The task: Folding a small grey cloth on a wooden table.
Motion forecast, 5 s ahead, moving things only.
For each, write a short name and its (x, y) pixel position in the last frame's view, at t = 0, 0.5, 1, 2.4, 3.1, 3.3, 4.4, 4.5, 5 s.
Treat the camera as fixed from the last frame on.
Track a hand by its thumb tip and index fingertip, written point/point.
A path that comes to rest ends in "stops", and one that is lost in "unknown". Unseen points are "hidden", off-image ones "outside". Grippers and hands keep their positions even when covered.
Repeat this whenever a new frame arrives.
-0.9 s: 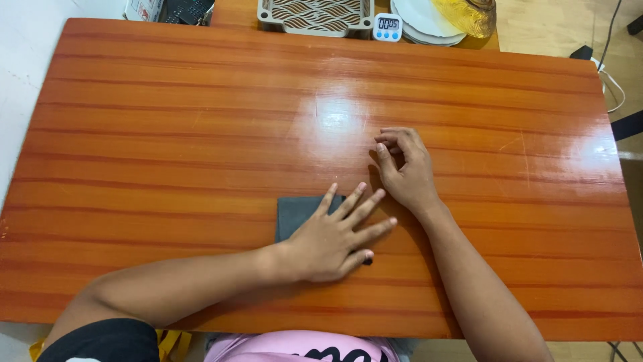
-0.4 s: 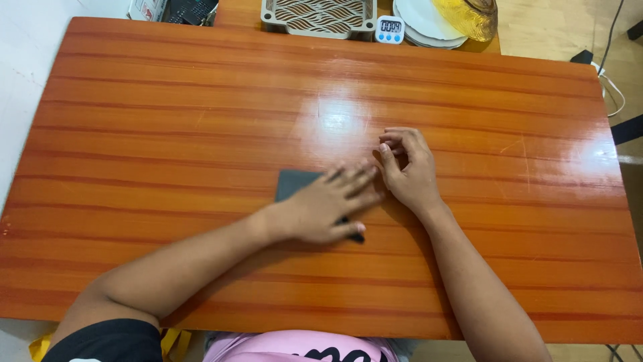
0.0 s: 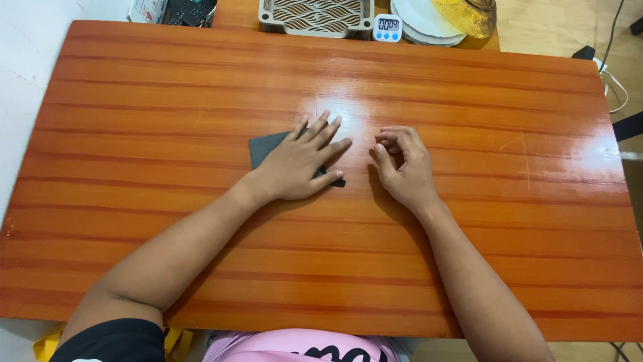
folded grey cloth: (288, 162) (289, 166) (301, 186) stops
left hand: (342, 175)/(351, 138) (348, 185)/(362, 150) (356, 214)/(373, 179) (353, 196)/(365, 158) stops
right hand: (377, 146)/(380, 140) (376, 149)/(376, 142) (375, 149)/(376, 144) (373, 150)/(374, 146) (372, 148)/(377, 134) (361, 144)/(372, 118) (375, 50)/(390, 31) (374, 57)/(390, 40) (365, 89)/(380, 67)

